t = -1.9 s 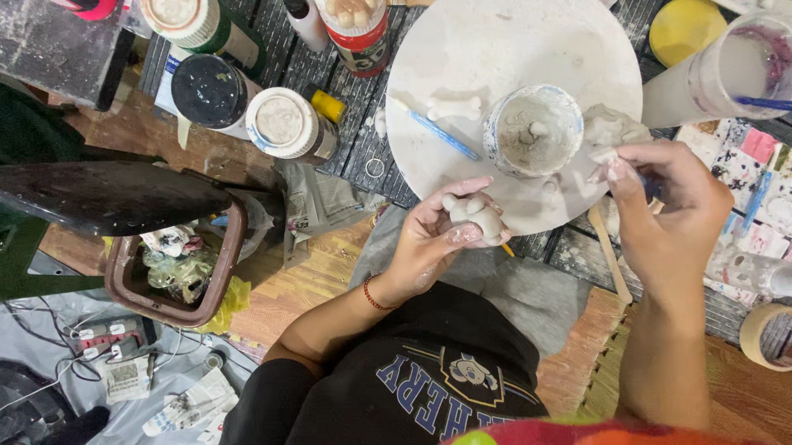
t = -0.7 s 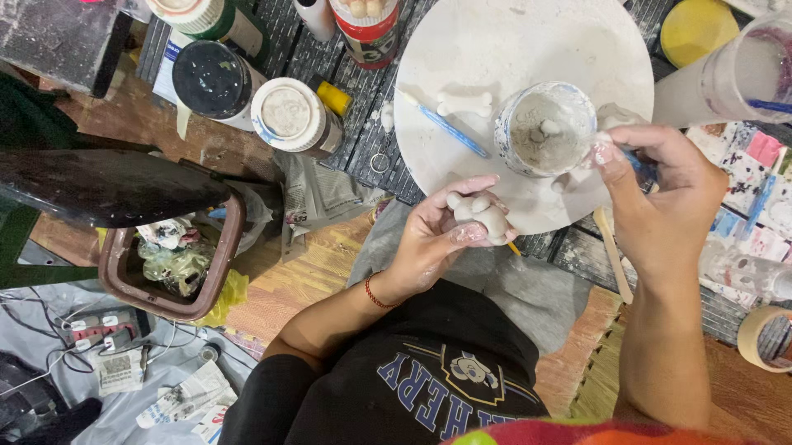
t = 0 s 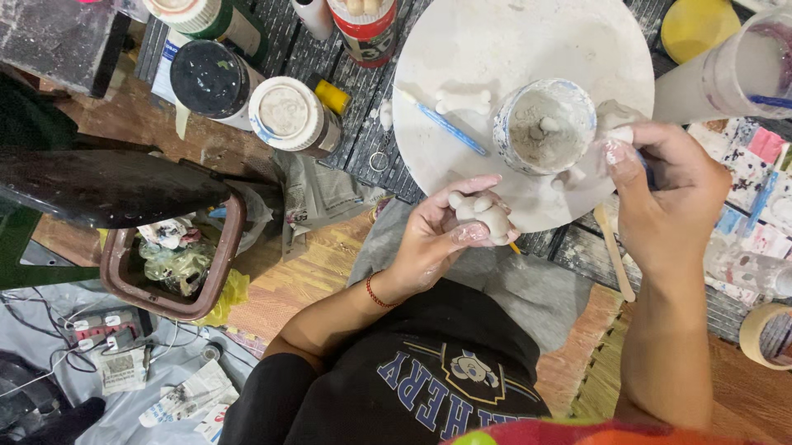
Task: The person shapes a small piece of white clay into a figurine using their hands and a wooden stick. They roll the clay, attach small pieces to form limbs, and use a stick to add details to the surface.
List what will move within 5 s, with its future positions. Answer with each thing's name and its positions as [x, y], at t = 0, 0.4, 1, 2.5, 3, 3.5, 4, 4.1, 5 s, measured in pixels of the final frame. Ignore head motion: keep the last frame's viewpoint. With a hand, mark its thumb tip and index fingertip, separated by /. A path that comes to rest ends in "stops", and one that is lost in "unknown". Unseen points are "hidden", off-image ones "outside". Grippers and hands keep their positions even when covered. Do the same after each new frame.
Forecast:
white clay figurine: [483, 214] [482, 213] [483, 210] [486, 216] [504, 224] [513, 232] [527, 236] [526, 241] [518, 254]
blue sculpting tool with white tips: hidden hidden hidden [773, 101] outside [787, 88] [722, 235] [680, 292] [621, 375]
small scrap of white clay: [620, 135] [633, 143] [557, 139] hidden hidden hidden hidden hidden hidden
left hand: [479, 231]/[494, 182] [482, 230]/[493, 179] [478, 229]/[495, 178] [482, 232]/[497, 183] [504, 243]/[520, 194] [511, 249]/[527, 201] [525, 256]/[541, 206] [521, 261]/[546, 207] [518, 283]/[536, 232]
right hand: [617, 146]/[614, 145] [606, 148]/[603, 161] [593, 133]/[592, 129] [643, 203]/[631, 168] outside/[788, 130] outside [727, 252]/[712, 245] [695, 286]/[692, 287] [615, 363]/[621, 341]

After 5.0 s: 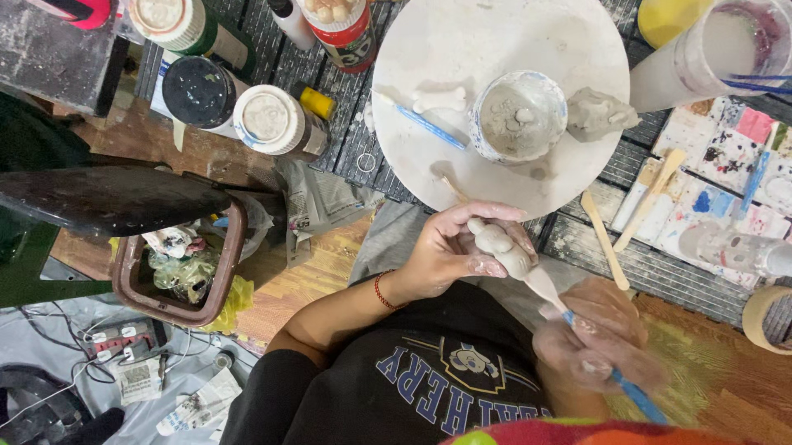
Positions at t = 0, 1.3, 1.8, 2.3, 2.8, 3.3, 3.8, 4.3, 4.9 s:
white clay figurine: [500, 245] [499, 244] [510, 257] [515, 270] [516, 272] [517, 271] [515, 272] [521, 275] [523, 271]
blue sculpting tool with white tips: [600, 355] [592, 361] [683, 288] [671, 231] [624, 250] [630, 237] [672, 275] [659, 310] [647, 279]
left hand: [502, 273]/[515, 222] [497, 268]/[517, 220] [495, 254]/[540, 235] [502, 267]/[544, 254] [509, 270]/[536, 263] [510, 272]/[545, 254] [506, 269]/[549, 257] [508, 272]/[551, 260] [514, 269]/[550, 253]
right hand: [600, 346]/[605, 323] [587, 352]/[590, 328] [647, 285]/[634, 281] [601, 241]/[592, 256] [564, 267]/[568, 273] [570, 257]/[575, 261] [601, 274]/[590, 282] [598, 303]/[596, 310] [574, 281]/[576, 286]

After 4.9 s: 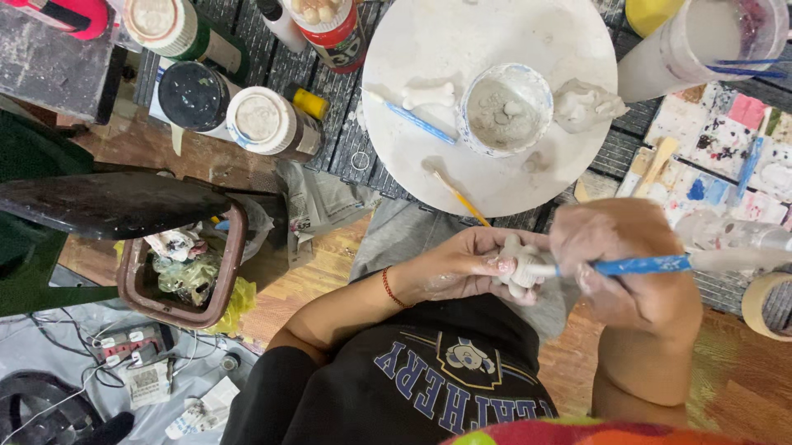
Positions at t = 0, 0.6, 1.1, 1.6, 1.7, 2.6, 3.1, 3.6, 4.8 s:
white clay figurine: [521, 266] [517, 260] [506, 261] [467, 225] [464, 225] [461, 224] [483, 222] [492, 223] [533, 196]
blue sculpting tool with white tips: [637, 266] [622, 230] [674, 183] outside [511, 4] [483, 40] stops
small clay ball: [533, 163] [533, 163] [533, 163] [533, 163] [533, 163] [529, 169] [562, 205] [572, 204] [556, 245]
left hand: [511, 264]/[547, 247] [509, 260]/[549, 237] [496, 271]/[533, 245] [475, 259]/[487, 205] [476, 259]/[482, 204] [475, 252]/[488, 198] [483, 239]/[499, 188] [505, 248]/[509, 197] [521, 224]/[519, 143]
right hand: [568, 271]/[571, 277] [565, 240]/[570, 247] [626, 182]/[622, 179] [535, 32]/[561, 5] [520, 37]/[538, 13] [526, 179]/[539, 171] [562, 208]/[571, 197] [574, 207]/[583, 195] [563, 244]/[572, 241]

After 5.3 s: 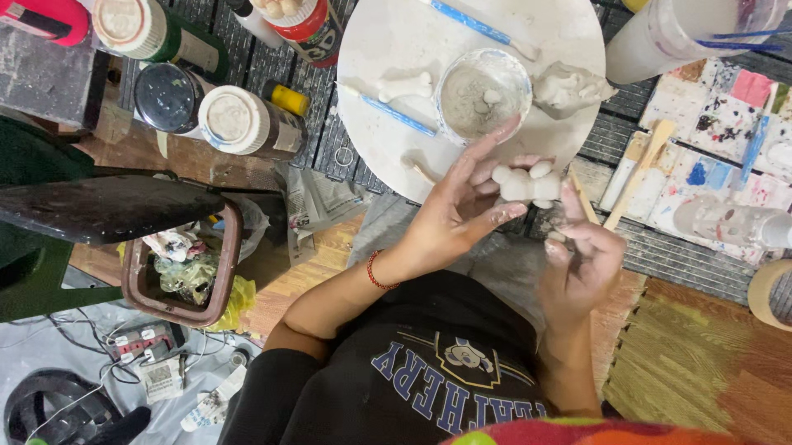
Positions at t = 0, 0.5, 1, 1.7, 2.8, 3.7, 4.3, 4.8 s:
white clay figurine: [527, 184] [526, 187] hidden hidden [495, 170] stops
small clay ball: [556, 236] [547, 244] [613, 235] [542, 234] [392, 169] [358, 163] [394, 162] [394, 160]
yellow-handled paintbrush: [426, 176] [426, 176] [426, 176] [426, 176] [426, 176] [426, 176] [441, 183] [440, 183]
left hand: [514, 212]/[506, 129] [512, 212]/[511, 128] [487, 193]/[532, 159] [489, 241]/[507, 185] [394, 186]/[395, 157] [361, 167]/[363, 146] [397, 175]/[393, 153] [403, 169]/[393, 150]
right hand: [561, 236]/[576, 230] [543, 245]/[563, 236] [618, 239]/[628, 232] [539, 240]/[557, 223] [474, 34]/[485, 10] [456, 155]/[471, 154] [454, 195]/[471, 181] [461, 197]/[477, 192]

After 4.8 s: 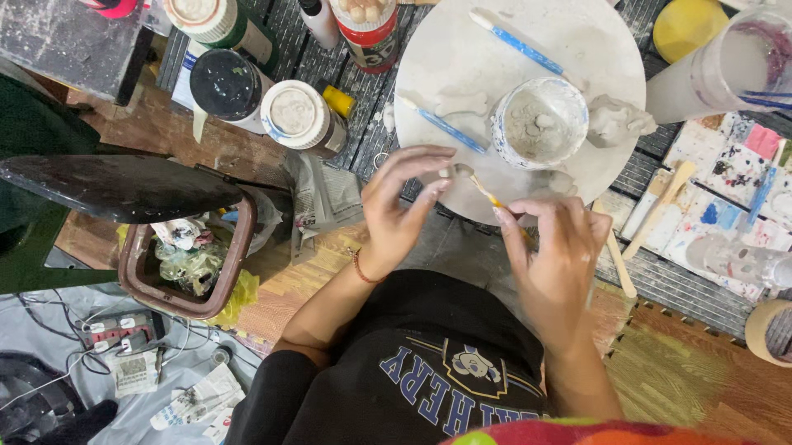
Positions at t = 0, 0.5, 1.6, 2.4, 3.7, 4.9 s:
blue sculpting tool with white tips: [526, 51] [526, 51] [522, 38] [563, 37] [652, 314] [664, 306]
small clay ball: [444, 173] [450, 158] [448, 111] [420, 114] [519, 242] [528, 251]
yellow-handled paintbrush: [494, 200] [424, 149] stops
left hand: [446, 183]/[441, 164] [455, 169]/[451, 149] [447, 124]/[446, 103] [419, 126]/[421, 107] [506, 250]/[524, 233] [515, 256]/[534, 240]
right hand: [499, 215]/[516, 213] [510, 196]/[531, 195] [566, 63]/[560, 44] [578, 63]/[583, 56] [598, 287]/[619, 276] [606, 288]/[637, 276]

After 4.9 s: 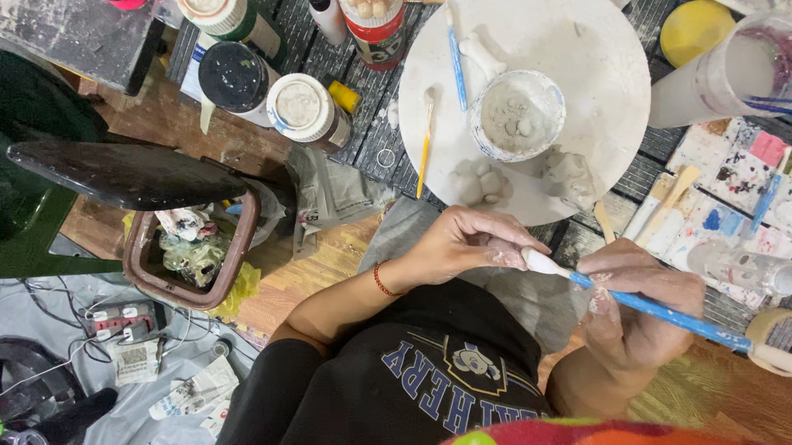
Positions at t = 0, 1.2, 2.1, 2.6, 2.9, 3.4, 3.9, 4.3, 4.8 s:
blue sculpting tool with white tips: [658, 311] [675, 307] [661, 332] [663, 337] [709, 156] [655, 73] [692, 208] [646, 114] [577, 115]
small clay ball: [526, 253] [531, 261] [528, 261] [526, 259] [509, 235] [478, 201] [468, 208] [452, 195] [463, 223]
left hand: [512, 258]/[532, 242] [516, 263]/[534, 261] [514, 269]/[533, 254] [511, 263]/[530, 246] [499, 247]/[503, 231] [472, 217]/[482, 195] [469, 224]/[467, 200] [442, 209]/[449, 187] [463, 239]/[457, 217]
right hand: [601, 292]/[633, 281] [615, 287]/[645, 279] [598, 298]/[607, 294] [612, 306]/[625, 295] [658, 152]/[682, 154] [611, 117]/[607, 125] [662, 195]/[671, 197] [626, 109]/[645, 104] [609, 199]/[622, 189]

